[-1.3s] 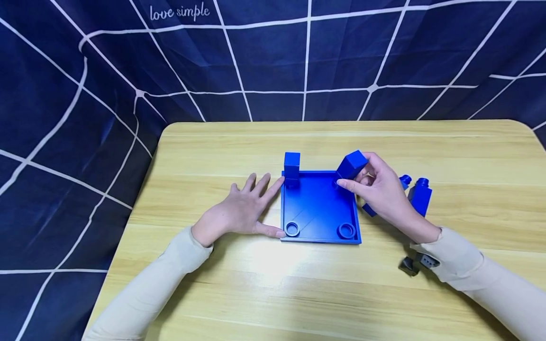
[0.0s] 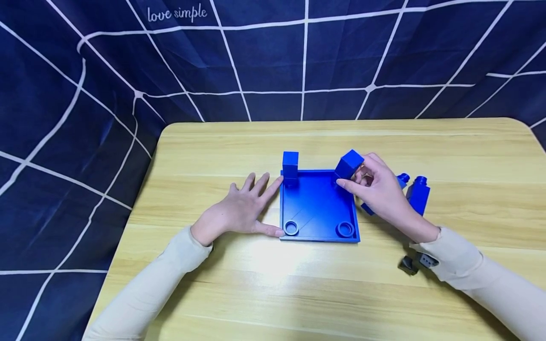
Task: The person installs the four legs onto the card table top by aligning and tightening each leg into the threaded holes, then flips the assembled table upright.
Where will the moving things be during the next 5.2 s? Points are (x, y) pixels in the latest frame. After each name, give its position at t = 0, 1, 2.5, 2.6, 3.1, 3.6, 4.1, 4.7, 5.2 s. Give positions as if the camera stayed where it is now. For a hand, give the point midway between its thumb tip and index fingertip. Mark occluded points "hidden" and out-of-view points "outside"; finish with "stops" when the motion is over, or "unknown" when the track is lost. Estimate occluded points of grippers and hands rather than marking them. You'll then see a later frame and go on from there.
right hand: (352, 177) (357, 176) (353, 171) (353, 172) (353, 172) (359, 172) (372, 179) (410, 181) (434, 186)

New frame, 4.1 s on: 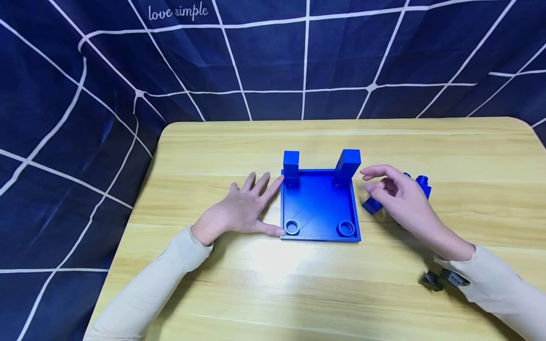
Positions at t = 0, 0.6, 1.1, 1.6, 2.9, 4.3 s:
blue square table leg: (424, 189) (424, 189) (424, 189) (417, 200) (425, 197) (449, 179)
right hand: (373, 179) (412, 180) (436, 185) (433, 196) (450, 187) (445, 184)

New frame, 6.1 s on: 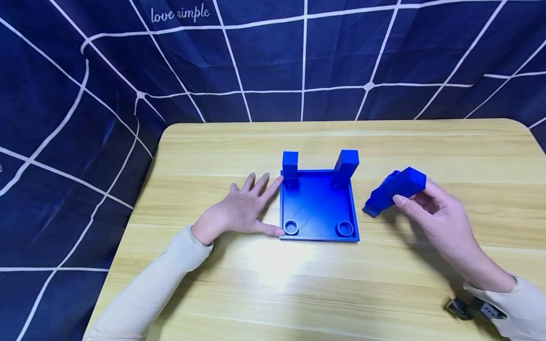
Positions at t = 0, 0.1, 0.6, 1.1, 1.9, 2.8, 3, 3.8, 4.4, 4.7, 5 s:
blue square table leg: (398, 189) (393, 190) (372, 189) (342, 196) (319, 203) (302, 210) (300, 212) (297, 213) stops
right hand: (406, 192) (402, 193) (382, 194) (361, 208) (341, 215) (315, 220) (309, 218) (304, 218) (301, 216) (301, 220) (302, 221)

